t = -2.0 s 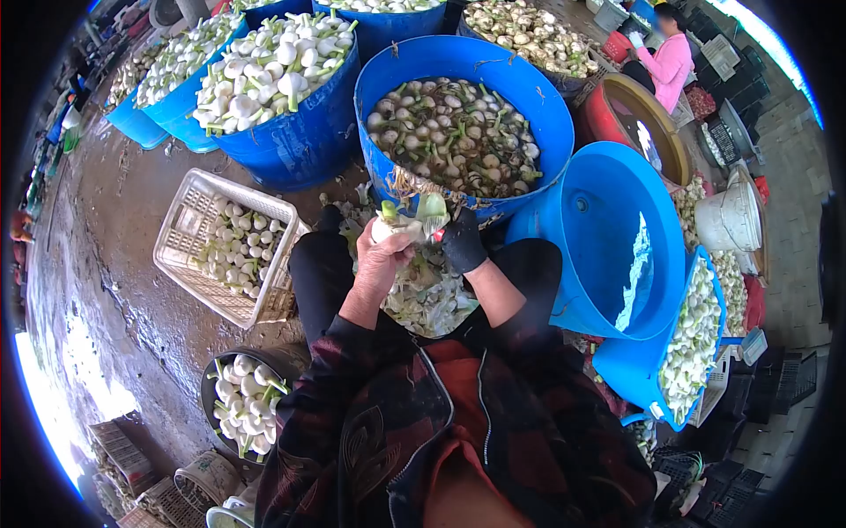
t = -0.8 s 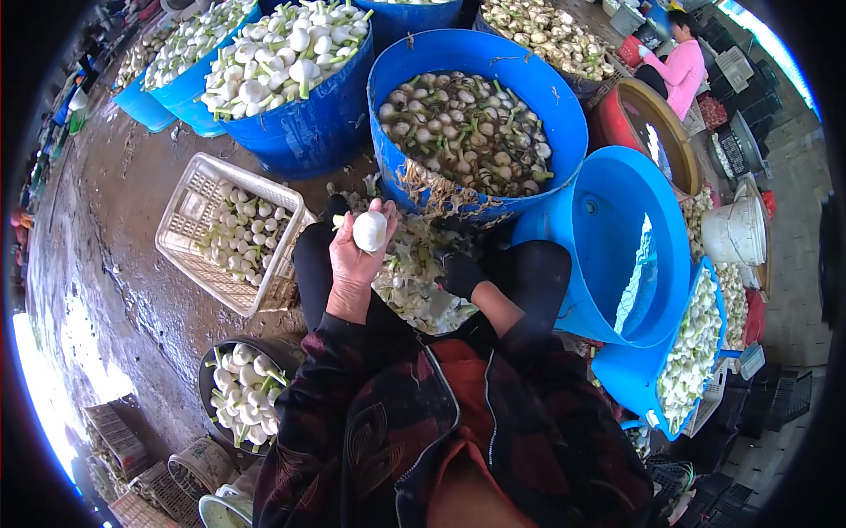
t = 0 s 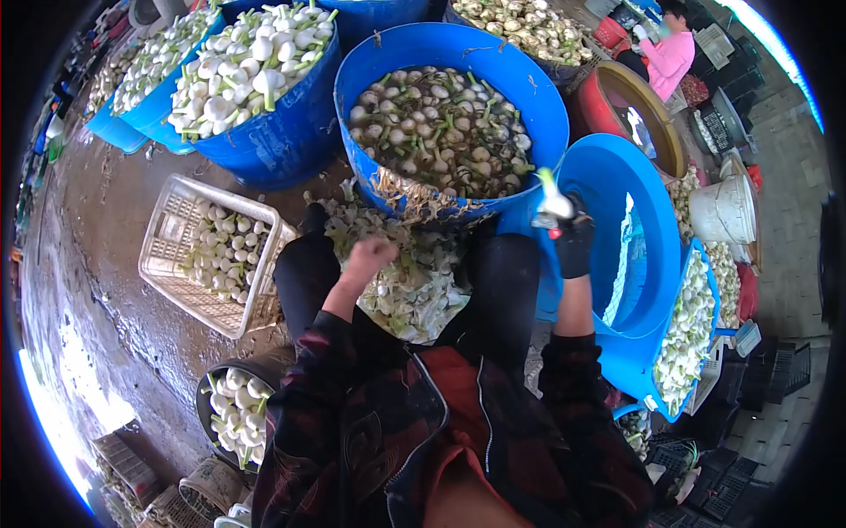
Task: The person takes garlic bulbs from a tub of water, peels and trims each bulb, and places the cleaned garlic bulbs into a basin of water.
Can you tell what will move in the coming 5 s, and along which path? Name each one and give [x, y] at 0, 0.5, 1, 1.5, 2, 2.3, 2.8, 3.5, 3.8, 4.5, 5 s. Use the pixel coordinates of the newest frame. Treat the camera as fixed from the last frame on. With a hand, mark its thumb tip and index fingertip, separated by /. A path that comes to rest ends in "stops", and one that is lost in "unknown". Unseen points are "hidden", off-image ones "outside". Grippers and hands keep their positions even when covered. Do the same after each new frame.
small knife with red handle: [551, 230] [462, 144] [445, 155] [422, 170] [415, 218] [420, 234] [432, 250] [425, 247] [424, 253] [424, 266] [450, 277]
garlic bulb with green stem: hidden hidden hidden [388, 164] [367, 243] [356, 260] [370, 261] [354, 266] [364, 279] [393, 276] [356, 272]
left hand: [393, 248]/[391, 250] [416, 245]/[409, 230] [423, 223]/[424, 203] [396, 185]/[404, 173] [401, 245]/[373, 219] [392, 249]/[381, 224] [392, 239]/[400, 241] [389, 247]/[370, 235] [384, 272]/[383, 242] [410, 289]/[400, 248] [344, 246]/[354, 245]
right hand: [555, 210]/[559, 197] [462, 143]/[464, 139] [432, 139]/[437, 136] [407, 161]/[400, 165] [399, 209]/[403, 218] [403, 229]/[405, 225] [414, 245]/[412, 231] [407, 245]/[412, 218] [426, 229]/[434, 217] [417, 249]/[424, 252] [428, 271]/[428, 258]

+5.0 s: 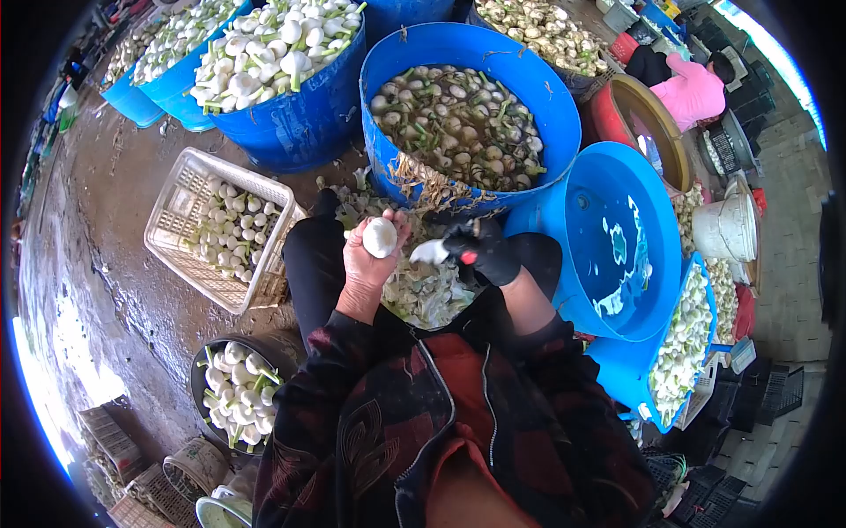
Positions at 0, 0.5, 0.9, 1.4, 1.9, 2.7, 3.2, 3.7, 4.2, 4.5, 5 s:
small knife with red handle: [465, 256] [415, 271] [560, 227] [475, 140] [439, 132] [435, 192] [438, 239] [455, 228] [444, 234] [438, 238] [434, 236]
garlic bulb with green stem: [379, 238] [415, 233] [571, 184] hidden hidden [627, 266] stops
garlic bulb with green stem: hidden hidden hidden hidden [441, 147] [415, 202] [402, 220] [411, 225] [396, 223] [402, 223] [409, 232]
left hand: [363, 221]/[373, 220] [393, 228]/[401, 228] [391, 197]/[402, 212] [444, 236]/[439, 224] [450, 203]/[450, 194] [431, 215]/[407, 185] [382, 199]/[407, 200] [392, 204]/[420, 214] [393, 223]/[399, 209] [414, 236]/[403, 207] [406, 247]/[407, 215]
right hand: [445, 248]/[446, 236] [402, 255]/[410, 223] [553, 208]/[561, 197] [468, 136]/[475, 133] [431, 130]/[434, 135] [420, 186]/[424, 192] [427, 229]/[431, 223] [441, 218]/[438, 207] [435, 234]/[446, 221] [429, 226]/[426, 208] [429, 223]/[433, 223]

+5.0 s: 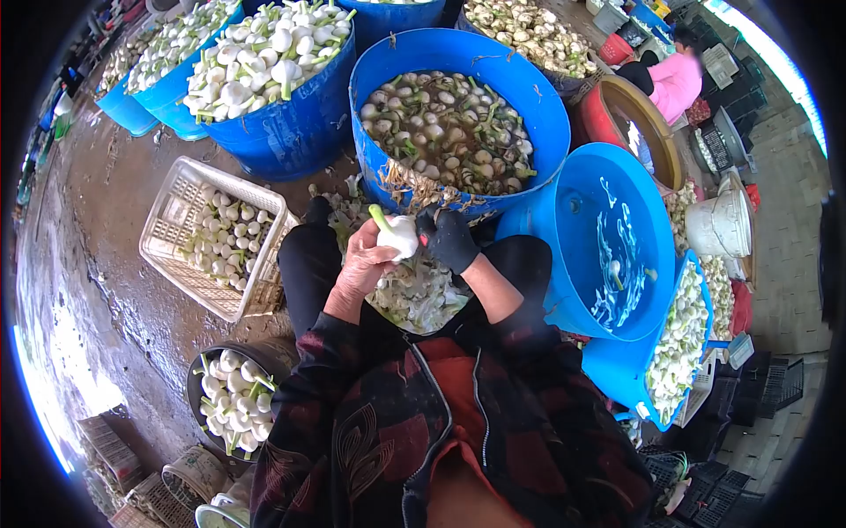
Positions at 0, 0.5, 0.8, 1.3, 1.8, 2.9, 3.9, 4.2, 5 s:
small knife with red handle: [423, 240] [417, 260] [415, 270] [419, 264] [424, 256] [494, 150] [445, 165] [419, 198] [435, 228]
garlic bulb with green stem: [398, 238] [380, 245] [356, 237] [360, 234] [398, 224] hidden hidden hidden hidden
garlic bulb with green stem: hidden hidden hidden hidden hidden hidden [407, 172] [400, 203] [397, 210]
left hand: [394, 252]/[395, 220] [358, 228]/[380, 227] [328, 218]/[354, 205] [336, 216]/[359, 207] [370, 200]/[404, 194] [426, 229]/[421, 218] [409, 177]/[410, 165] [421, 220]/[393, 184] [396, 201]/[409, 205]
right hand: [418, 228]/[422, 227] [418, 239]/[422, 240] [406, 264]/[409, 247] [405, 283]/[396, 259] [416, 253]/[415, 242] [489, 142]/[490, 129] [428, 149]/[426, 153] [408, 190]/[412, 196] [420, 217]/[422, 204]

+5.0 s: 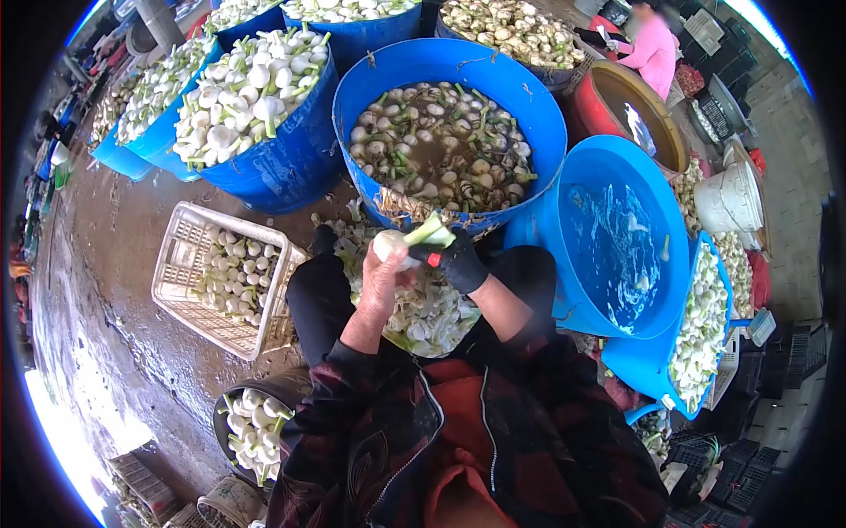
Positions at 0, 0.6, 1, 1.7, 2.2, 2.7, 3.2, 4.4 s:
small knife with red handle: [432, 260] [428, 264] [426, 267] [428, 271] [430, 274] [430, 278] [430, 283] [418, 317]
garlic bulb with green stem: [391, 247] [389, 256] [394, 257] [396, 263] [404, 266] [394, 266] [400, 266] [391, 276]
left hand: [386, 240]/[404, 239] [388, 262]/[390, 234] [413, 271]/[392, 241] [393, 271]/[386, 246] [420, 290]/[413, 272] [389, 284]/[385, 266] [415, 289]/[413, 281] [363, 255]/[391, 248]
right hand: [415, 251]/[416, 236] [430, 246]/[431, 230] [415, 256]/[416, 245] [433, 259]/[436, 256] [424, 265]/[426, 258] [449, 258]/[451, 255] [424, 269]/[423, 259] [411, 318]/[394, 305]

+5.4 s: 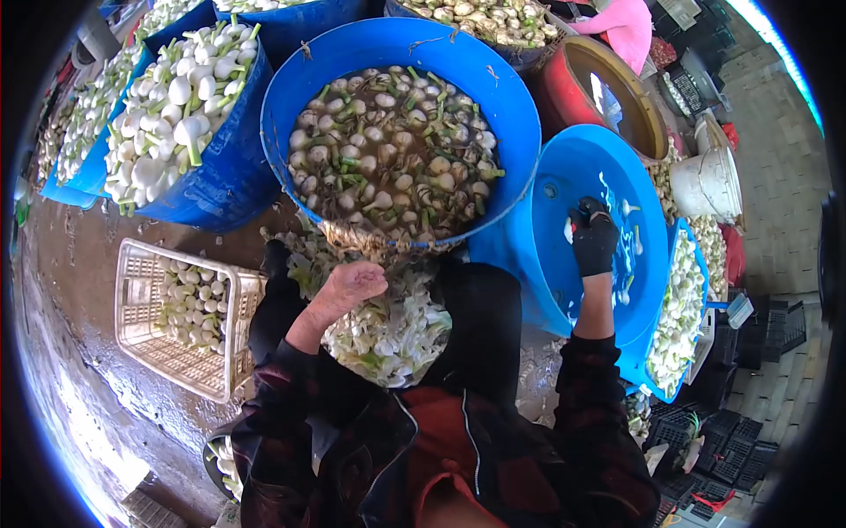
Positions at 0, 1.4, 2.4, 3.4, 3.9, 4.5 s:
small knife with red handle: [571, 228] [365, 264] [360, 300] [387, 335] [386, 339] hidden
garlic bulb with green stem: hidden [339, 283] [336, 318] [338, 339] [337, 350] [358, 377]
left hand: [385, 286]/[383, 276] [325, 293]/[339, 273] [356, 345]/[318, 312] [320, 342]/[339, 324] [353, 363]/[329, 327] [361, 380]/[363, 365]
right hand: [575, 210]/[581, 205] [345, 259]/[338, 245] [347, 301]/[345, 288] [364, 330]/[360, 306] [372, 330]/[365, 308] [372, 325]/[379, 319]

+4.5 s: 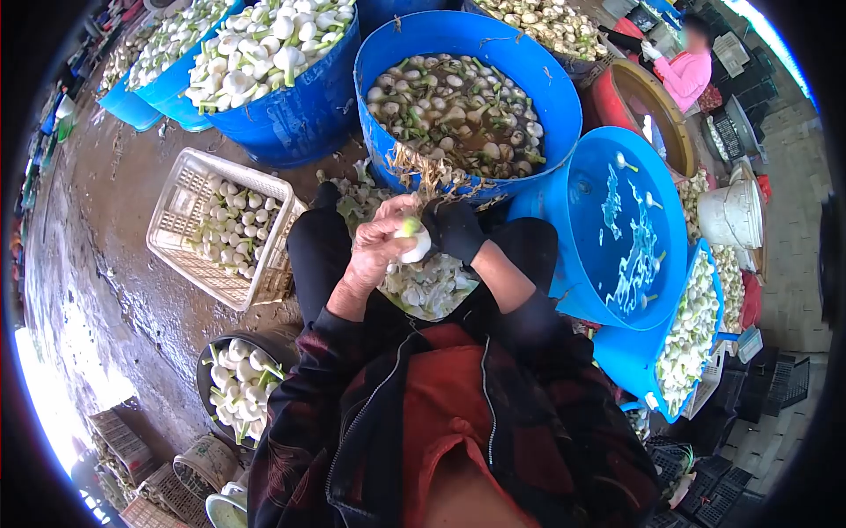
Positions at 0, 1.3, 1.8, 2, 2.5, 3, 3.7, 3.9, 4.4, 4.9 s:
small knife with red handle: hidden [430, 248] [430, 257] [431, 261] [467, 203] [431, 245] [437, 228] [471, 206] [610, 202] hidden
garlic bulb with green stem: [410, 242] [398, 239] [376, 204] [385, 204] [406, 214] [382, 213] [417, 256] [418, 249] [594, 189] hidden
left hand: [411, 245]/[418, 229] [374, 232]/[389, 225] [349, 198]/[360, 192] [362, 197]/[375, 197] [383, 202]/[397, 202] [353, 200]/[377, 196] [424, 231]/[424, 239] [424, 228]/[430, 235] [456, 212]/[450, 221] [462, 217]/[458, 220]
right hand: [423, 224]/[429, 223] [421, 234]/[423, 231] [432, 264]/[437, 255] [425, 242]/[428, 206] [460, 183]/[463, 175] [422, 234]/[419, 213] [423, 216]/[418, 198] [453, 196]/[450, 189] [612, 186]/[618, 183] [527, 143]/[529, 140]

